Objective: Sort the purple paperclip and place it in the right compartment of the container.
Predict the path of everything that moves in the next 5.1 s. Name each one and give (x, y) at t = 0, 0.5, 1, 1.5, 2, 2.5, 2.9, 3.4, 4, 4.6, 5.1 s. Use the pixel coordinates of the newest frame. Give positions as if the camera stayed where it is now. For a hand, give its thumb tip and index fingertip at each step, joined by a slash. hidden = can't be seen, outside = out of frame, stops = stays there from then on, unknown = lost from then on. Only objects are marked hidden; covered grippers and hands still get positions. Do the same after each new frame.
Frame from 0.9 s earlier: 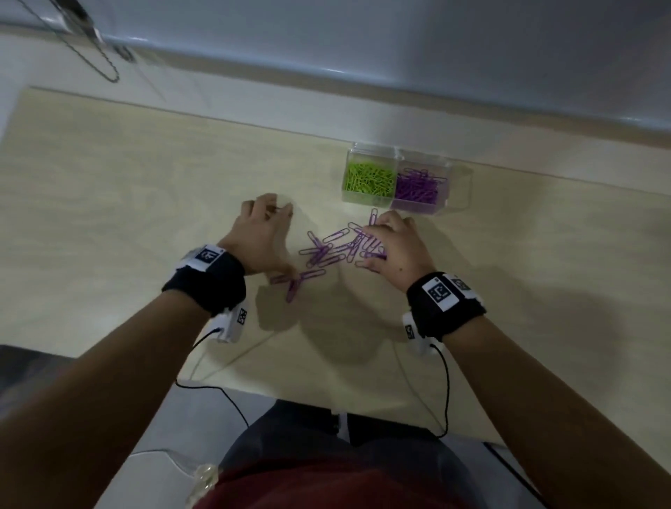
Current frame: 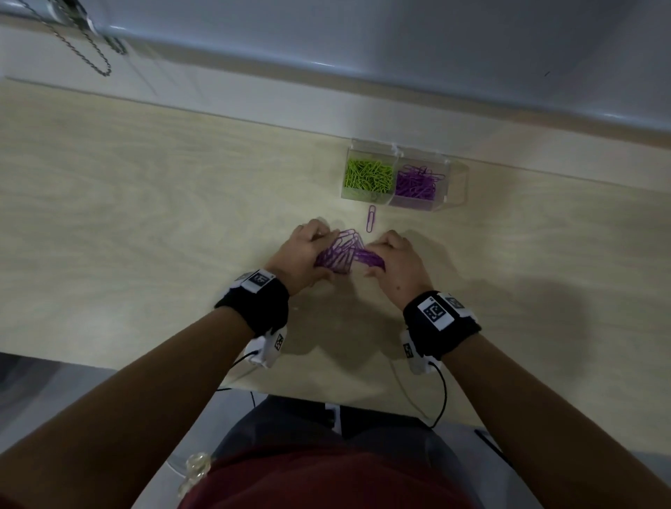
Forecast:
large bunch of purple paperclips: (347, 253) (380, 246) (410, 180) (436, 181) hidden hidden hidden hidden hidden hidden hidden
bunch of purple paperclips: hidden hidden (391, 266) (391, 266) (391, 266) (362, 264) (366, 266) (370, 268) (415, 215) (438, 182) hidden
left hand: (335, 279)/(334, 231) (346, 248)/(357, 226) (399, 189)/(397, 189) (433, 187)/(425, 179) (366, 245)/(375, 232) (328, 266)/(310, 234) (354, 271)/(348, 257) (343, 259)/(340, 250) (388, 217)/(383, 217) (424, 187)/(426, 180) (300, 280)/(296, 259)
right hand: (367, 273)/(367, 252) (391, 248)/(389, 242) (428, 181)/(430, 168) (450, 235)/(435, 222) (395, 275)/(388, 265) (395, 294)/(412, 260) (382, 285)/(383, 278) (391, 289)/(388, 272) (427, 225)/(428, 222) (462, 194)/(461, 183) (363, 254)/(387, 247)

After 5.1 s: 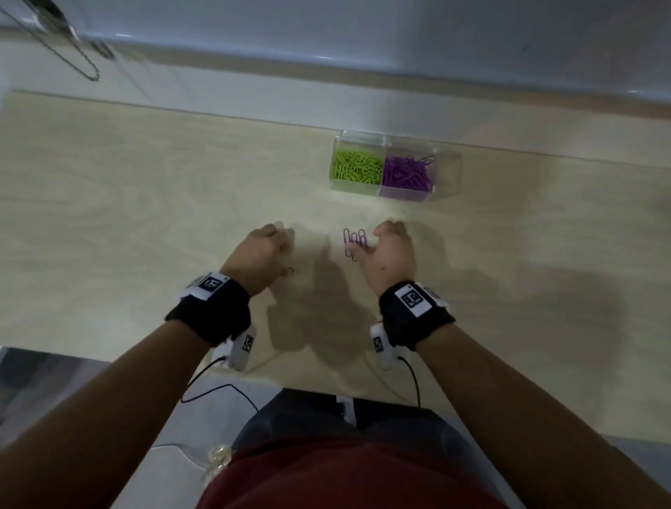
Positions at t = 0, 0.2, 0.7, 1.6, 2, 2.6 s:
clear two-compartment plastic container: (383, 167) (383, 167) (383, 167) (383, 167) (382, 169) (380, 188)
left hand: (289, 271)/(286, 251) (284, 269)/(280, 264) (347, 254)/(347, 245) (369, 134)/(384, 127) (341, 127)/(331, 157) (343, 153)/(346, 169)
right hand: (351, 243)/(376, 236) (337, 243)/(366, 235) (356, 257)/(359, 253) (455, 155)/(449, 154) (428, 152)/(427, 155) (413, 206)/(411, 200)

